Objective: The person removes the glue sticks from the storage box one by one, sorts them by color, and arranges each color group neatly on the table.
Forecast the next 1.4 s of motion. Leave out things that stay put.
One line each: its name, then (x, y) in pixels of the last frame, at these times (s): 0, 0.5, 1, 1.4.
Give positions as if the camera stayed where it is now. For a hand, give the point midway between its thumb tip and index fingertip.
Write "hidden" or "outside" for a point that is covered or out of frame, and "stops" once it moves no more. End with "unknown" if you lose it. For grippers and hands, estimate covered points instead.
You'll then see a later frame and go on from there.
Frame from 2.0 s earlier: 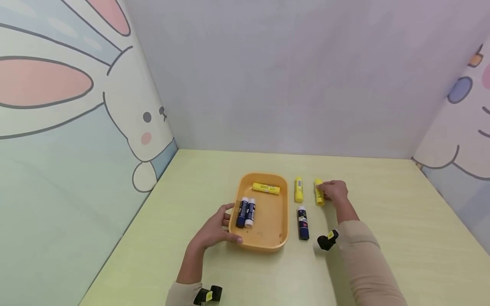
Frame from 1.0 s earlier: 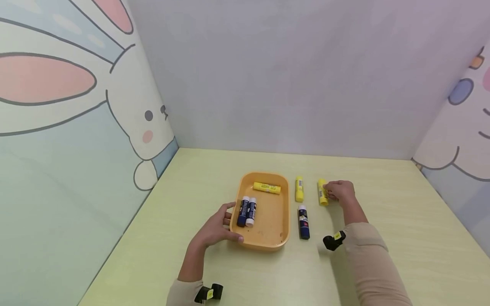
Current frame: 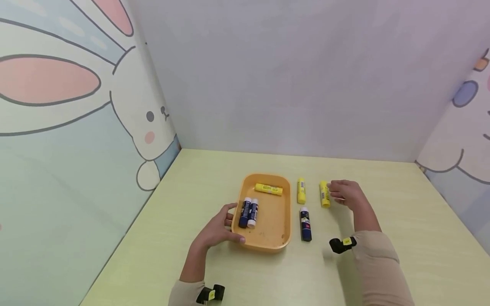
right hand: (332, 184) (318, 181) (298, 180) (285, 180)

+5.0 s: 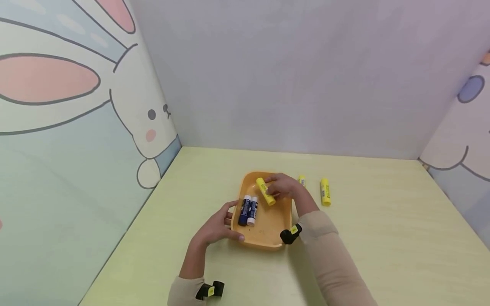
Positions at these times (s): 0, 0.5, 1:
yellow glue stick: (266, 191) (271, 190) (281, 190)
right hand: (266, 188) (271, 186) (283, 186)

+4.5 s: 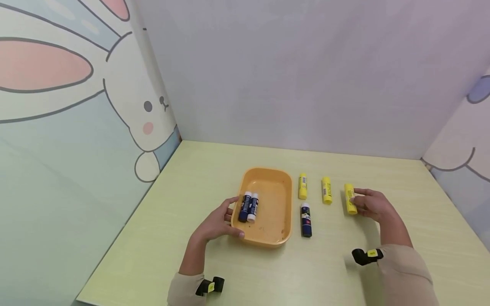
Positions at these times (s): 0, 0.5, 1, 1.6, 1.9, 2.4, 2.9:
right hand: (355, 197) (353, 192) (354, 193) (355, 194) (357, 193) (346, 188) (319, 188)

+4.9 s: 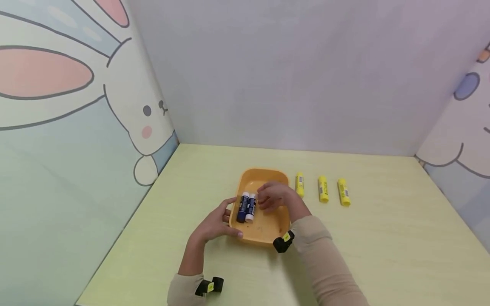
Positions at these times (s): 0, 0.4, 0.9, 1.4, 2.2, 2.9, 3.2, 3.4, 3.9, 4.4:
blue glue stick with white ends: (251, 207) (251, 207) (251, 207) (252, 203) (254, 201) (258, 196) (261, 197) (263, 197) (274, 200) (285, 204)
right hand: (257, 196) (256, 197) (258, 198) (255, 198) (253, 195) (256, 191) (259, 191) (262, 190) (274, 193) (286, 197)

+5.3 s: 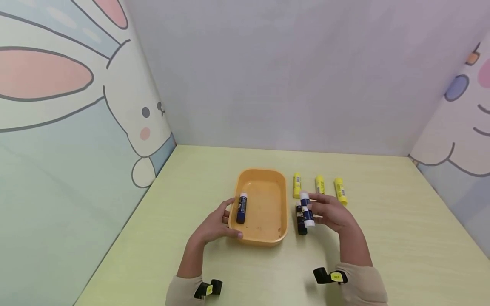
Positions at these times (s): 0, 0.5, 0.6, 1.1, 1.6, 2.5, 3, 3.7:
blue glue stick with white ends: (307, 210) (317, 213) (318, 214) (325, 219) (326, 221) (325, 221) (324, 221) (313, 219)
right hand: (309, 202) (320, 206) (321, 207) (328, 213) (330, 216) (330, 216) (331, 215) (328, 211)

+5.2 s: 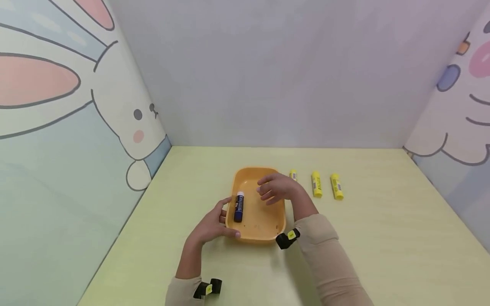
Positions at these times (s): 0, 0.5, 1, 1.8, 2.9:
dark blue glue stick: (239, 207) (239, 207) (239, 207) (237, 208) (251, 196)
right hand: (258, 188) (248, 196) (243, 199) (237, 206) (248, 190)

